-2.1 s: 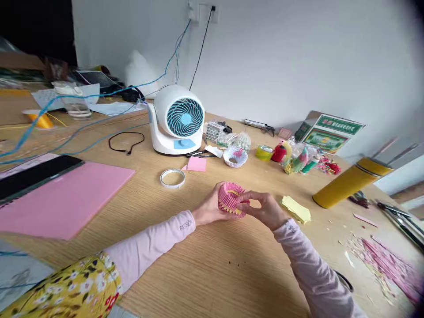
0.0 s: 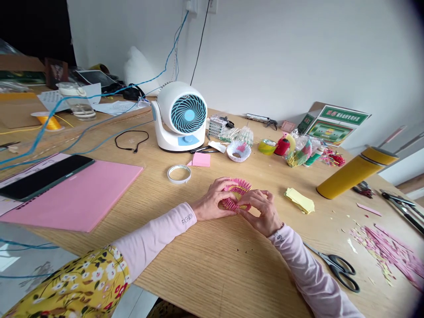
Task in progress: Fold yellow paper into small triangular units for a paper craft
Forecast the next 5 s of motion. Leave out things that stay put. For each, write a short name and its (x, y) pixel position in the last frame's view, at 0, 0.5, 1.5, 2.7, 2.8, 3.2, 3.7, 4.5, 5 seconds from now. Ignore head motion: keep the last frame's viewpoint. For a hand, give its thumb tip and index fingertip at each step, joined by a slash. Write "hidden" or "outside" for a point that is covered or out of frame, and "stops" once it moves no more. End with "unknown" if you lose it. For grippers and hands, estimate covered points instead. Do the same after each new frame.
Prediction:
left hand: (239, 214)/(237, 204) (237, 218)/(241, 194) (236, 214)/(234, 177) (232, 190)/(234, 176) (232, 191)/(234, 178) (223, 188)/(227, 173) (231, 214)/(235, 208) (229, 207)/(231, 206) (230, 208)/(237, 201)
right hand: (238, 210)/(238, 206) (239, 212)/(240, 199) (243, 214)/(260, 186) (248, 213)/(244, 192) (247, 215)/(242, 196) (252, 220)/(247, 194) (239, 214)/(236, 207) (238, 212)/(234, 208) (236, 208)/(232, 201)

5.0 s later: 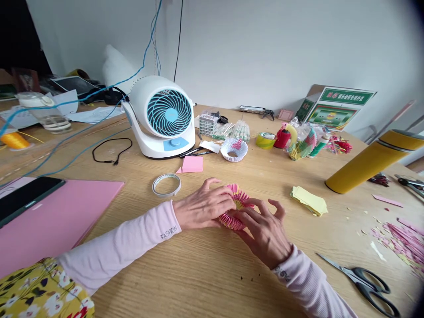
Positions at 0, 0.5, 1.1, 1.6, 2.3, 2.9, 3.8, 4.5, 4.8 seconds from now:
left hand: (228, 224)/(235, 214) (232, 222)/(229, 218) (229, 221)/(232, 211) (230, 218)/(232, 215) (225, 168)/(235, 175) (226, 181)/(235, 184) (220, 216)/(230, 199) (225, 228)/(223, 188) (204, 181)/(220, 189)
right hand: (235, 223)/(230, 215) (238, 220)/(234, 217) (235, 222)/(235, 212) (239, 218)/(236, 216) (258, 192)/(257, 194) (247, 198)/(249, 192) (231, 230)/(236, 211) (232, 226)/(231, 216) (236, 231)/(231, 221)

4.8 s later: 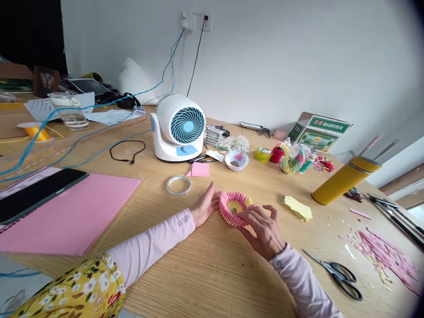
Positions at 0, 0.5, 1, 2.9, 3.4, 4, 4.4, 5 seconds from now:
pink and yellow modular origami bowl: (235, 208) (234, 223) (230, 223) (229, 225) (232, 225) (233, 218) (235, 215) (236, 210)
left hand: (214, 183)/(226, 191) (221, 196)/(248, 211) (218, 198)/(239, 203) (218, 201)/(236, 205) (215, 198)/(235, 203) (215, 225)/(219, 198) (230, 237)/(224, 194) (233, 233)/(225, 202)
right hand: (240, 225)/(236, 217) (260, 235)/(248, 225) (242, 216)/(248, 221) (235, 218)/(239, 213) (237, 219)/(240, 217) (248, 238)/(250, 208) (236, 235)/(244, 202) (238, 227)/(251, 197)

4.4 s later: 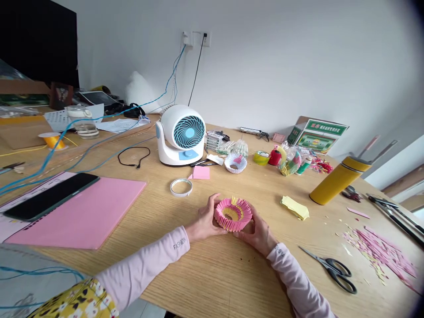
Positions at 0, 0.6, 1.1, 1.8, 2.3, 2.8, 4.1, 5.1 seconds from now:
pink and yellow modular origami bowl: (233, 214) (234, 209) (240, 210) (238, 210) (239, 212) (241, 211) (244, 209) (246, 206)
left hand: (229, 234)/(223, 194) (232, 230)/(224, 202) (232, 229)/(227, 194) (230, 231)/(225, 198) (234, 233)/(229, 207) (231, 226)/(228, 206) (236, 228)/(229, 202) (243, 226)/(235, 194)
right hand: (235, 232)/(242, 202) (237, 225)/(248, 197) (239, 228)/(254, 198) (243, 229)/(260, 195) (241, 231)/(256, 197) unknown

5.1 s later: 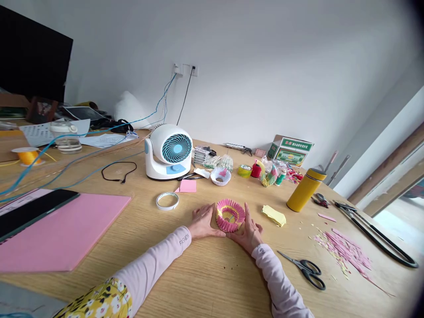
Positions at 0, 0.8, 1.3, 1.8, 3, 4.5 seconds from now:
left hand: (226, 235)/(219, 204) (234, 228)/(228, 197) (227, 199)/(229, 196) (228, 192)/(236, 198) (226, 192)/(236, 199) (233, 226)/(234, 213)
right hand: (228, 231)/(246, 202) (231, 229)/(238, 203) (228, 229)/(244, 199) (229, 226)/(238, 202) unknown

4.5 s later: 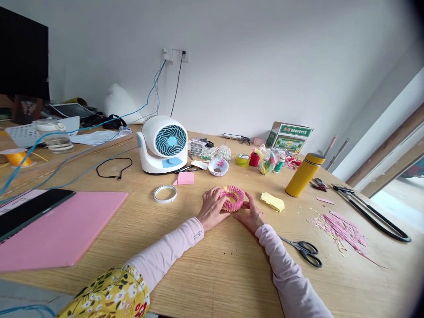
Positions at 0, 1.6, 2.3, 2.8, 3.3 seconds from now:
left hand: (231, 214)/(232, 202) (228, 213)/(225, 190) (226, 217)/(220, 198) stops

